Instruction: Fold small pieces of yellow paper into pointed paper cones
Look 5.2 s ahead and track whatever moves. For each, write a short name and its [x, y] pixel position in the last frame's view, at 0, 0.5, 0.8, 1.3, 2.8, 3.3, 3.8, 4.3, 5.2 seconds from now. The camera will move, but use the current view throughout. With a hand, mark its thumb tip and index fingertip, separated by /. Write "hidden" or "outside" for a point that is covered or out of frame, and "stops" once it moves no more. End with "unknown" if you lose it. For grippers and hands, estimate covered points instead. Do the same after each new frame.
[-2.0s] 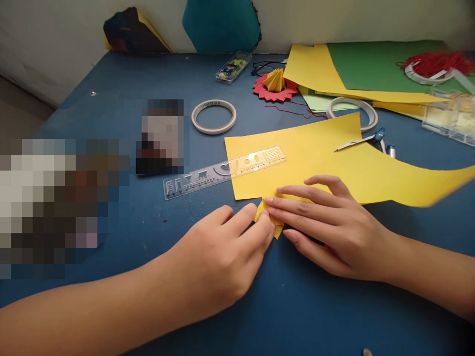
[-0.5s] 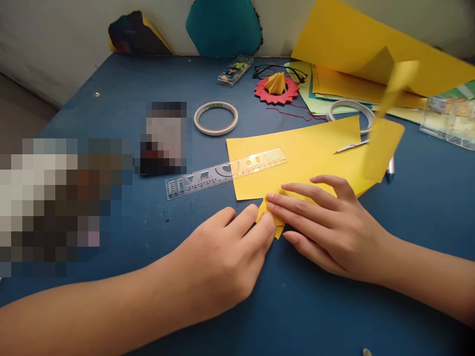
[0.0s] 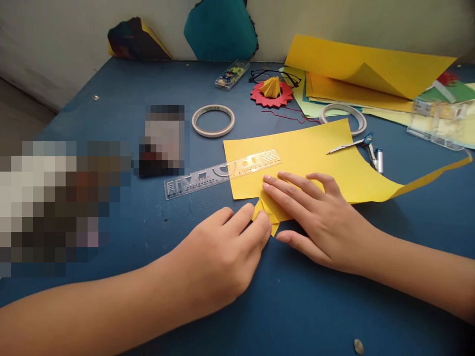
left hand: [256, 245]/[266, 230] [254, 245]/[267, 229] [255, 246]/[269, 227] [255, 245]/[270, 225] [245, 247]/[269, 228] [256, 217]/[244, 229] [261, 222]/[247, 231] [260, 227]/[255, 241] [261, 243]/[270, 231]
right hand: [277, 229]/[264, 191] [277, 229]/[260, 203] [282, 226]/[263, 204] [298, 234]/[283, 233] [286, 232]/[275, 229] [282, 235]/[281, 233] [282, 237]/[279, 234] stops

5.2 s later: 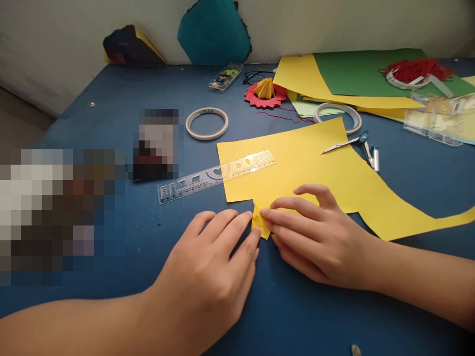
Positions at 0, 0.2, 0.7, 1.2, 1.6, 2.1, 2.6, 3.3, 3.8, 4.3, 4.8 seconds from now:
left hand: [253, 247]/[263, 233] [252, 243]/[262, 225] [249, 236]/[261, 221] [249, 239]/[263, 223] [249, 238]/[263, 222] [250, 237]/[259, 228] [247, 226]/[259, 216] [246, 223]/[257, 212] [244, 215]/[257, 200] [244, 221]/[255, 214] [246, 219]/[248, 213]
right hand: [277, 239]/[271, 236] [277, 238]/[271, 236] [277, 239]/[270, 234] [276, 239]/[269, 232] [277, 238]/[271, 234] [275, 245]/[265, 232] [274, 252]/[263, 234] stops

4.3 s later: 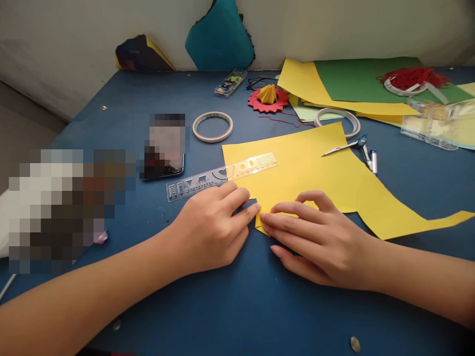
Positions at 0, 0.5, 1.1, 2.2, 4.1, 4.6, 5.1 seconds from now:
left hand: [248, 218]/[258, 211] [250, 216]/[252, 211] [251, 238]/[244, 245] [249, 218]/[253, 213] [257, 242]/[251, 249] [258, 244]/[255, 245] [256, 243]/[260, 241]

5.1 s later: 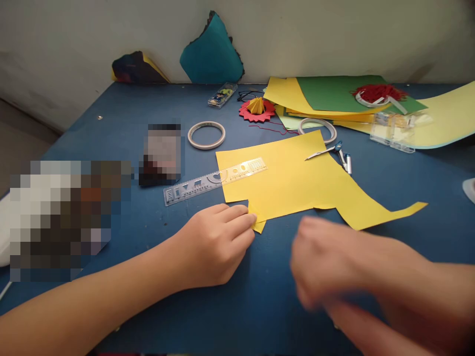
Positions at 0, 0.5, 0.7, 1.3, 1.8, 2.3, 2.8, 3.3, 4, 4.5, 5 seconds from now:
small folded yellow paper: [258, 220] [256, 214] [252, 212] [251, 207] [253, 207] [255, 206] [255, 203] [255, 210] stops
left hand: [249, 239]/[253, 238] [243, 228]/[254, 228] [247, 221]/[250, 213] [244, 212]/[245, 202] [242, 198]/[245, 195] [245, 194]/[245, 186] [253, 205]/[257, 186] [256, 196]/[251, 212] [252, 205]/[254, 213] [252, 203]/[257, 207] [256, 204]/[261, 193]

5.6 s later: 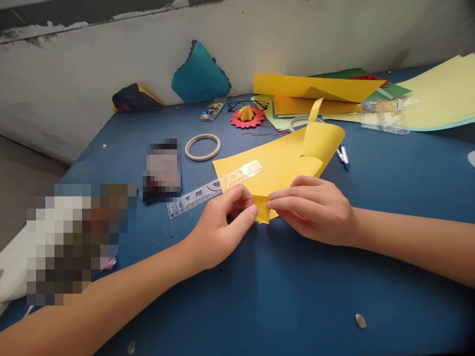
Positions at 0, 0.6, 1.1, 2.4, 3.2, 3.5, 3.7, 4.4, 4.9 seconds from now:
left hand: [258, 206]/[250, 215] [257, 206]/[249, 191] [243, 205]/[251, 187] [257, 203]/[255, 192] [266, 210]/[247, 227] [266, 211]/[252, 226] [268, 209]/[259, 222] [268, 211]/[267, 209] [267, 209]/[267, 207]

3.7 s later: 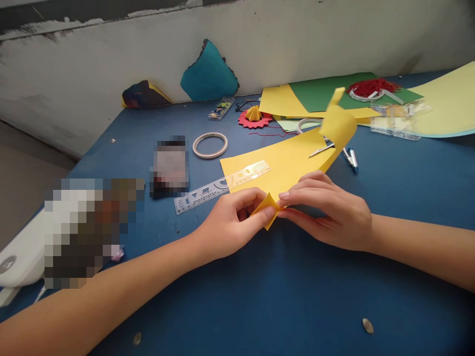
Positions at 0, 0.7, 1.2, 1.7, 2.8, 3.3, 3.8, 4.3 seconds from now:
left hand: [278, 208]/[268, 221] [277, 210]/[277, 208] [276, 208]/[276, 206] [278, 203]/[276, 209] [273, 209]/[276, 213] [271, 213]/[273, 208] [271, 213]/[278, 213] [266, 206]/[275, 207]
right hand: [283, 212]/[282, 201] [283, 210]/[281, 214] [281, 206]/[282, 206] [282, 205]/[281, 208] [276, 206]/[276, 208] [276, 202]/[278, 206] [276, 210]/[279, 212] [278, 209]/[277, 211]

